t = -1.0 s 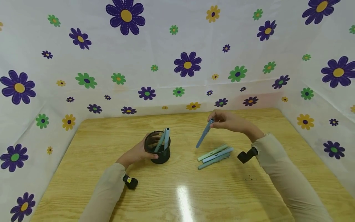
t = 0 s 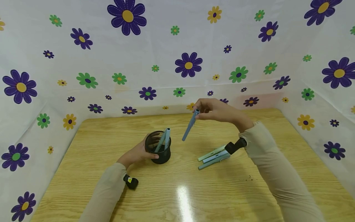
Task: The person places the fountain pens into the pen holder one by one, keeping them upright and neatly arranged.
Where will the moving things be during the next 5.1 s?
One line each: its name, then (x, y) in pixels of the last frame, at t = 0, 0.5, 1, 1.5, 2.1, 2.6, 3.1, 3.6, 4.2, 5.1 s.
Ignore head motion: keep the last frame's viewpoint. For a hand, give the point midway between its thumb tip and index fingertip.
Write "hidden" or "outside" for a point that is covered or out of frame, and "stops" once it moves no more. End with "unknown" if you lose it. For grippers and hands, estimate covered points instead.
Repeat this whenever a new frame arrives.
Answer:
darker blue fountain pen: (190, 125) (181, 124) (173, 126) (167, 133) (165, 137) (164, 139) (160, 139) stops
right hand: (195, 116) (187, 113) (178, 116) (170, 123) (166, 130) (164, 134) (167, 132) (186, 130) (209, 135) (222, 143)

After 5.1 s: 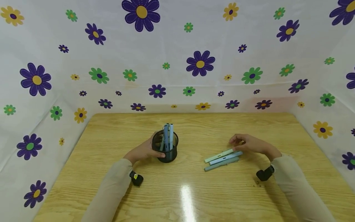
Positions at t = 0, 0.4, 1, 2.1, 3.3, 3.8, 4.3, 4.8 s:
pale green fountain pen: (220, 155) (220, 155) (221, 154) (222, 152) (224, 143) (229, 141) (227, 136) (223, 127)
right hand: (230, 145) (231, 146) (230, 146) (230, 146) (233, 137) (234, 132) (234, 125) (231, 118)

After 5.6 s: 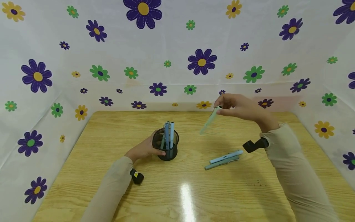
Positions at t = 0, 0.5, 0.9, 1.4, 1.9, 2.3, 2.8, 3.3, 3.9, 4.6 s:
pale green fountain pen: (210, 121) (194, 119) (187, 120) (178, 126) (176, 132) (176, 135) (173, 135) stops
right hand: (216, 111) (200, 109) (191, 111) (181, 118) (179, 123) (177, 126) (177, 127) (184, 126) (201, 127) (221, 133)

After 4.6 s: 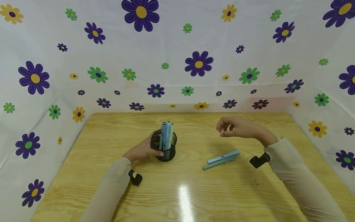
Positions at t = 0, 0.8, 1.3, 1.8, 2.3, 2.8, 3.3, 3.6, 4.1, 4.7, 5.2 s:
light blue fountain pen: (224, 157) (224, 157) (224, 157) (224, 157) (224, 156) (224, 156) (224, 156) (225, 154) (227, 151) (229, 146) (232, 143)
right hand: (219, 133) (231, 144) (235, 150) (235, 150) (234, 150) (234, 151) (235, 151) (236, 150) (240, 147) (241, 141) (241, 137)

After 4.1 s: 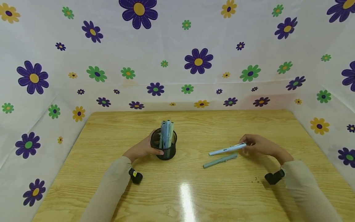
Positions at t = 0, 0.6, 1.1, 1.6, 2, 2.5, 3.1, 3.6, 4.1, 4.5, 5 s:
light blue fountain pen: (227, 149) (230, 144) (233, 142) (233, 136) (231, 127) (220, 124) (207, 118) (192, 114) (183, 117) (177, 122) (175, 125)
right hand: (240, 145) (241, 139) (241, 135) (240, 129) (237, 121) (226, 116) (212, 111) (197, 106) (186, 109) (180, 112) (178, 116)

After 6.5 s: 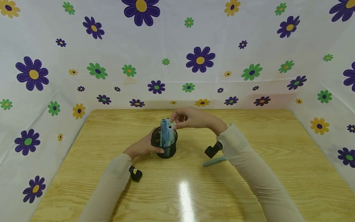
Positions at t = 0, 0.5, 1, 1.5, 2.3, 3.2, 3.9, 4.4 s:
right hand: (174, 125) (184, 122) (200, 125) (216, 134) (230, 150) (231, 153) stops

